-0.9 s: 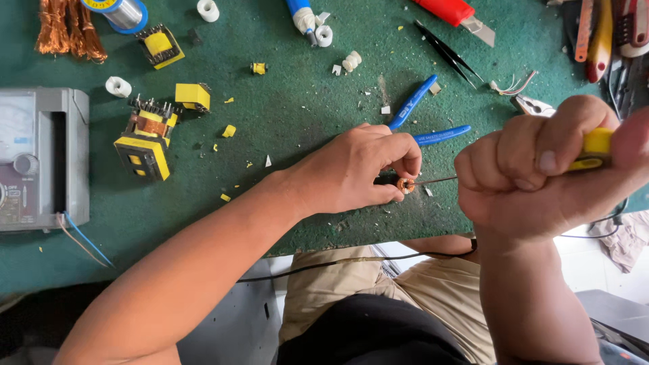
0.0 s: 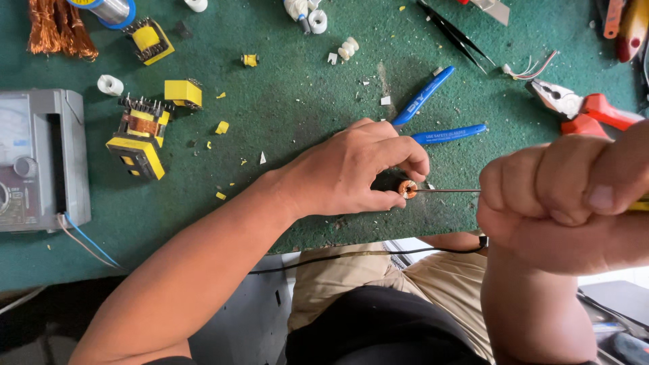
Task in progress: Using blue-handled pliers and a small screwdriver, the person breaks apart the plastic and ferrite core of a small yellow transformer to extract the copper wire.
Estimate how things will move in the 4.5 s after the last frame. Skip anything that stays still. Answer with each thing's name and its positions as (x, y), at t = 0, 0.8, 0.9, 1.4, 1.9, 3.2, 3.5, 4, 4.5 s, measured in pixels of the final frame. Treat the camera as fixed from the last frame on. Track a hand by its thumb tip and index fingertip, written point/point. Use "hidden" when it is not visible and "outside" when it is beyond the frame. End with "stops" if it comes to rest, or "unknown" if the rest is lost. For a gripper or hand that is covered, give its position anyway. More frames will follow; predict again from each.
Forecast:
yellow and black screwdriver: (568, 198) (550, 151) (549, 161) (474, 205) (491, 211) outside (512, 235) (470, 283) (472, 289)
small copper wire coil on plastic bobbin: (408, 190) (408, 192) (408, 194) (411, 204) hidden (348, 176) (375, 172) (373, 199) (383, 222)
left hand: (397, 201)/(418, 175) (400, 199)/(411, 180) (400, 201)/(409, 181) (412, 221)/(404, 176) (452, 234)/(465, 193) (326, 154)/(368, 159) (360, 167)/(379, 179) (356, 198)/(362, 198) (373, 234)/(365, 223)
right hand: (608, 207)/(606, 205) (619, 107)/(519, 164) (625, 108)/(515, 170) (541, 138)/(443, 192) (478, 235)/(437, 134) (631, 204)/outside (513, 261)/(536, 248) (462, 300)/(483, 275) (464, 307)/(485, 283)

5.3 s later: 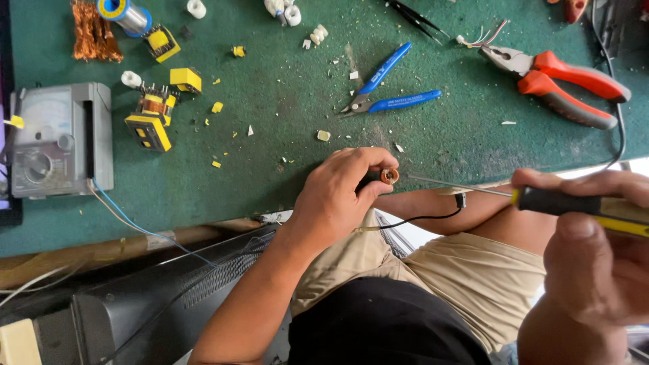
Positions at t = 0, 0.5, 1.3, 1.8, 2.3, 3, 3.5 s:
yellow and black screwdriver: (537, 201) (488, 198) (457, 204) (414, 190) (417, 233) (459, 217) (487, 206)
left hand: (386, 184)/(391, 166) (377, 182)/(386, 169) (378, 181)/(385, 166) (380, 186)/(387, 165) (409, 201)/(419, 184) (388, 191)/(392, 193) (403, 199)/(399, 154)
right hand: (587, 212)/(590, 186) (501, 207)/(544, 191) (460, 218)/(495, 229) (412, 188)/(418, 193) (403, 233)/(416, 231) (273, 299)/(265, 105) (495, 216)/(513, 191)

